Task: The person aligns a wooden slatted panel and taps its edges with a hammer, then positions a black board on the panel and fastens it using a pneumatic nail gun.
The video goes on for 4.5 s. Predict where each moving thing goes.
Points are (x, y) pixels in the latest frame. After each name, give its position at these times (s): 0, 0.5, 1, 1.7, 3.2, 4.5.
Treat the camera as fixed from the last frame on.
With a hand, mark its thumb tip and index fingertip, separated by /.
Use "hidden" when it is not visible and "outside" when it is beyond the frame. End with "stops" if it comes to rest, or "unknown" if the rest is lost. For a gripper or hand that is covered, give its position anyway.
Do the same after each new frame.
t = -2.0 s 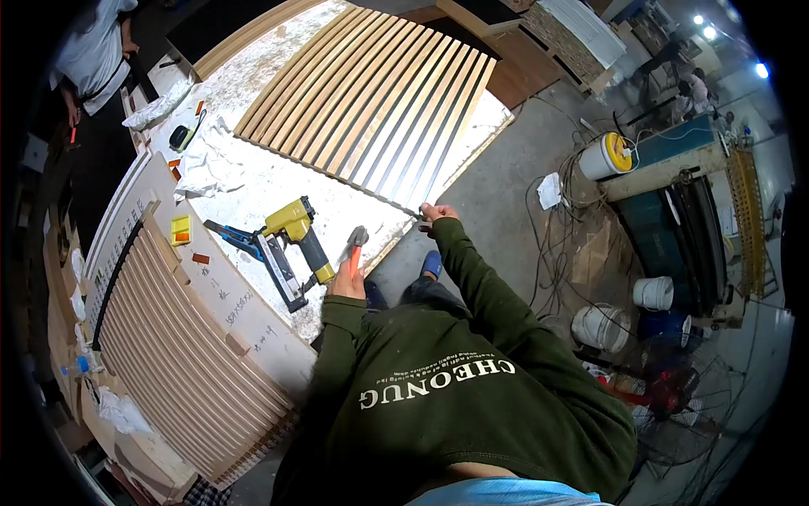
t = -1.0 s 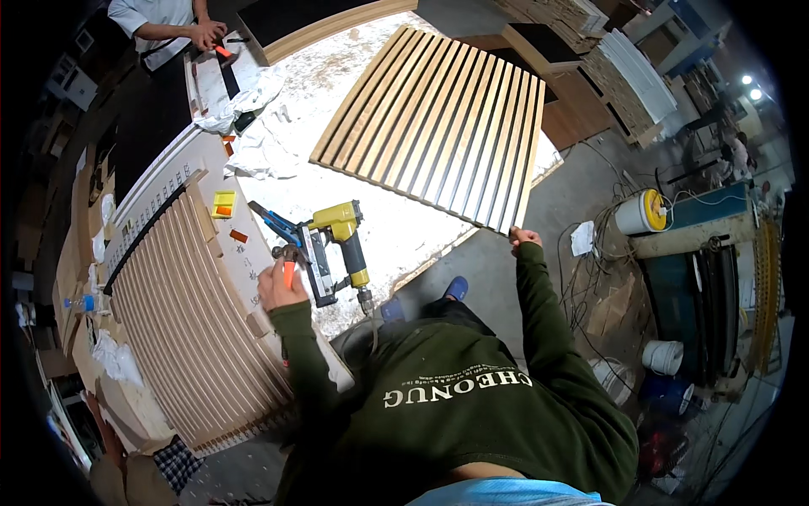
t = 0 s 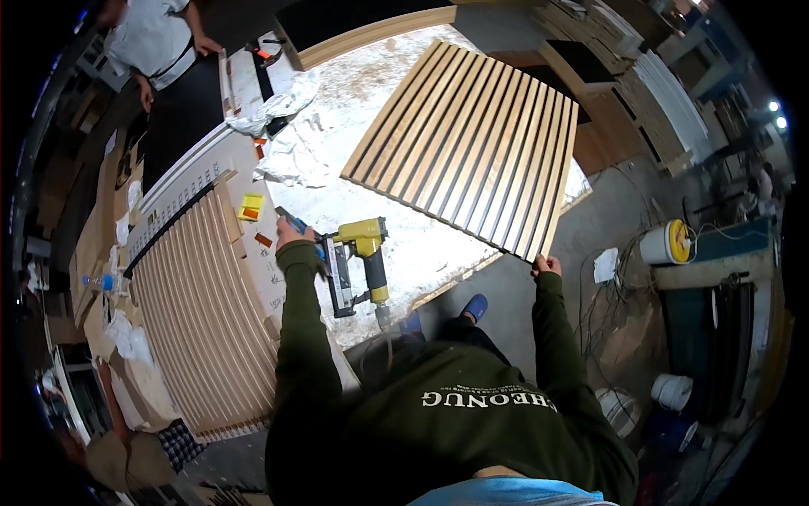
blue and black scraper knife: (295, 224) (331, 190) (366, 206) (368, 201) (294, 239) (294, 239)
left hand: (307, 227)/(283, 218) (333, 204)/(322, 177) (363, 212)/(357, 201) (367, 201)/(363, 199) (336, 224)/(325, 207) (424, 244)/(397, 234)
right hand: (539, 252)/(542, 257) (534, 257)/(538, 260) (527, 255)/(532, 257) (528, 254)/(533, 257) (532, 255)/(529, 260) (556, 143)/(553, 138)

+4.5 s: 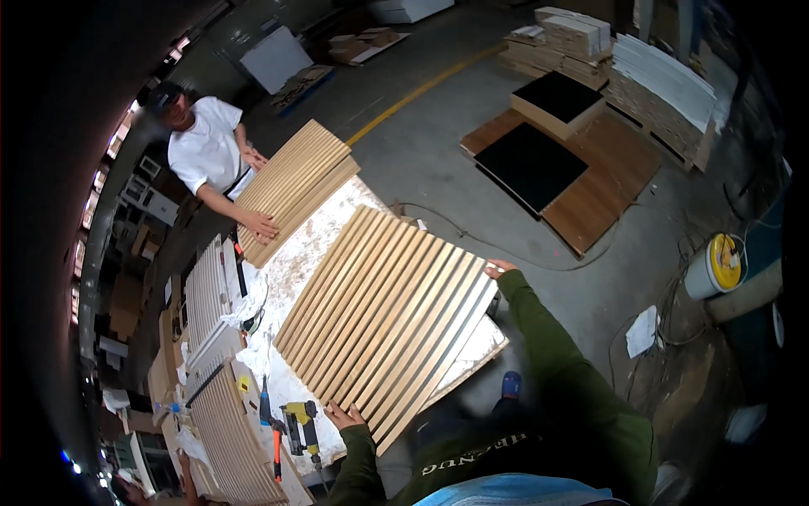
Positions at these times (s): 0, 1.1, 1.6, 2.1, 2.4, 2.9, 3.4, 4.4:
wooden slatted panel: (379, 323) (394, 323) (389, 316) (385, 315) (383, 317) (386, 317) (380, 319) (412, 311)
left hand: (353, 406)/(331, 401) (396, 395)/(370, 380) (355, 402)/(334, 390) (369, 425)/(349, 422) (365, 433)/(359, 431) (364, 432)/(358, 432) (357, 430)/(365, 434) (436, 414)/(451, 416)
right hand: (487, 270)/(489, 260) (456, 424)/(463, 426) (471, 400)/(478, 405) (509, 294)/(511, 281) (503, 292)/(500, 283) (503, 293)/(499, 286) (498, 301)/(497, 282) (480, 338)/(487, 311)

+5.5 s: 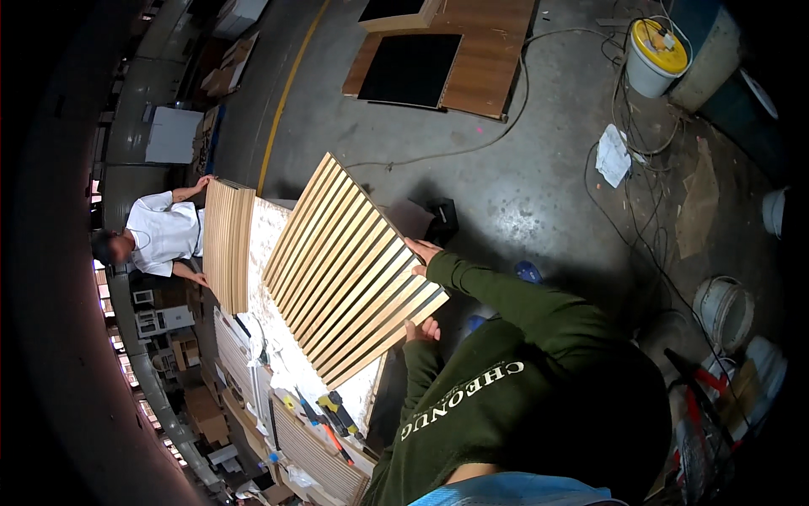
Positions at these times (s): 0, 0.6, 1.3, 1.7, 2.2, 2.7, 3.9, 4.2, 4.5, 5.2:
orange-handled claw hammer: (332, 436) (332, 436) (332, 436) (332, 436) (332, 436) (332, 436) (333, 433) (338, 415) (338, 410) (350, 402)
left hand: (405, 320)/(420, 316) (406, 318)/(422, 315) (437, 340)/(437, 345) (436, 342)/(438, 344) (420, 360)/(427, 363) (360, 408)/(347, 411) (350, 427)/(349, 428) (361, 408)/(366, 407) (364, 402)/(368, 402) (375, 395)/(379, 400)
right hand: (413, 272)/(406, 237) (427, 256)/(424, 242) (577, 282)/(581, 285) (495, 257)/(503, 259) (448, 281)/(443, 259) (463, 244)/(466, 232) unknown

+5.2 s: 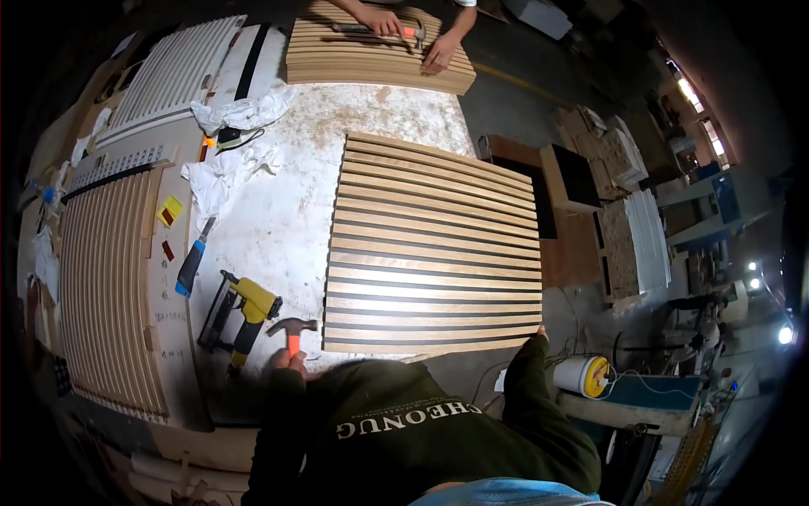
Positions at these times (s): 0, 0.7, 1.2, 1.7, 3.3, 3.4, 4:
wooden slatted panel: hidden hidden hidden (415, 256) (399, 237) (399, 238) (401, 229)
orange-handled claw hammer: (293, 344) (297, 341) (298, 347) (272, 340) (315, 282) (315, 281) (318, 255)
left hand: (303, 354)/(300, 362) (309, 353)/(307, 360) (307, 357)/(307, 363) (290, 342)/(288, 345) (325, 304)/(307, 281) (324, 304)/(306, 281) (324, 273)/(314, 256)

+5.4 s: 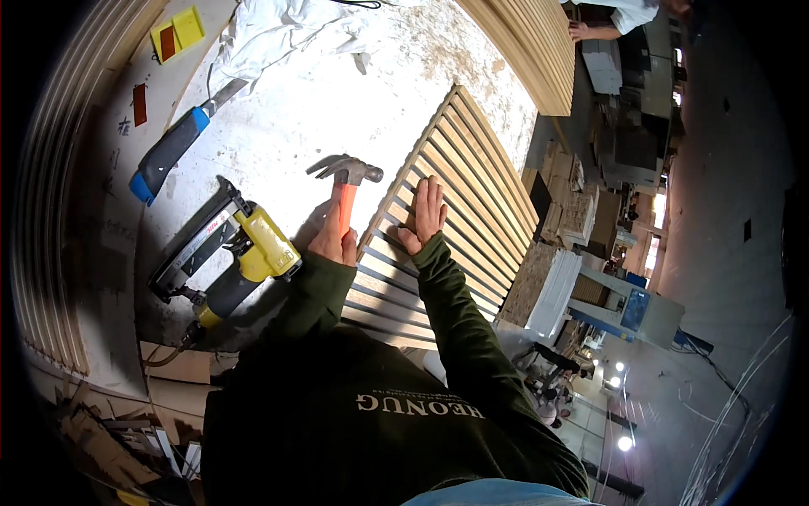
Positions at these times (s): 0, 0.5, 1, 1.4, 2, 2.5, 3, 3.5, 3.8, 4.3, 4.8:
wooden slatted panel: (449, 221) (449, 227) (463, 254) (469, 269) (469, 269) (483, 262) (521, 259) (564, 253) (559, 239) (545, 212) (502, 219)
orange-handled claw hammer: (345, 205) (350, 207) (340, 178) (346, 160) (336, 128) stops
left hand: (352, 234)/(337, 201) (347, 232)/(336, 197) (337, 191)/(331, 178) (339, 211)/(346, 185) (349, 231)/(323, 217) (336, 268)/(307, 276) (443, 290)/(410, 284) (553, 195)/(533, 198) (550, 171)/(535, 173) (532, 158)/(523, 150) (499, 155)/(494, 150)
right hand: (398, 229)/(426, 182) (395, 233)/(422, 181) (416, 240)/(434, 217) (469, 325)/(478, 327) (473, 308)/(471, 297) (500, 290)/(492, 285) (513, 274)/(501, 272) (543, 291)/(533, 289) (540, 285)/(529, 283) (524, 262)/(514, 262) (466, 253)/(458, 259)

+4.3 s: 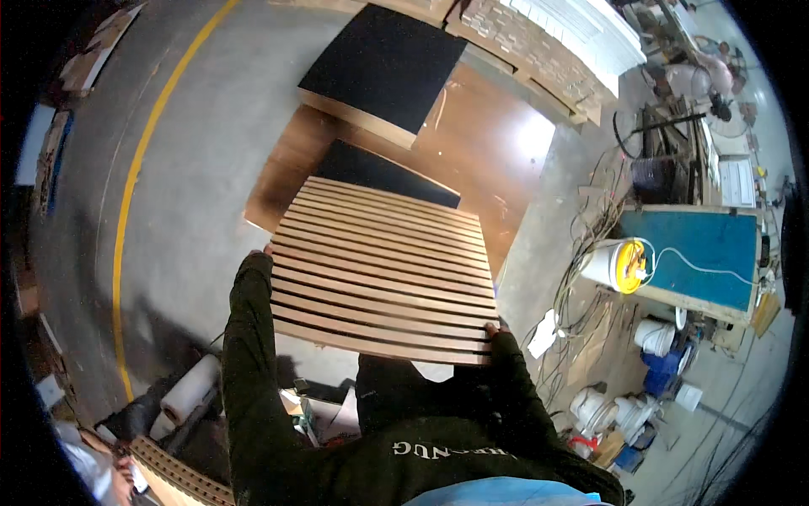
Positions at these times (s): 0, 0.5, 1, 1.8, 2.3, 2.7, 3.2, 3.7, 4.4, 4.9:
wooden slatted panel: (382, 266) (410, 230) (390, 214) (370, 211) stops
black board: (383, 68) (383, 68) (383, 68) (403, 106) (405, 133) (463, 173) (487, 298) (695, 339) outside outside
left hand: (272, 241)/(267, 253) (296, 227)/(290, 228) (318, 237)/(303, 223) (362, 258)/(337, 232) (343, 169)/(314, 158) (364, 200)/(338, 204) (351, 240)/(331, 223) (584, 318)/(576, 283) (624, 444)/(624, 427) (602, 484)/(599, 475)
right hand: (491, 318)/(485, 322) (458, 317)/(465, 320) (442, 292)/(458, 286) (432, 137)/(436, 141) (461, 208)/(464, 209) (520, 263)/(525, 263) (504, 399)/(508, 394) (562, 483)/(561, 474) outside outside

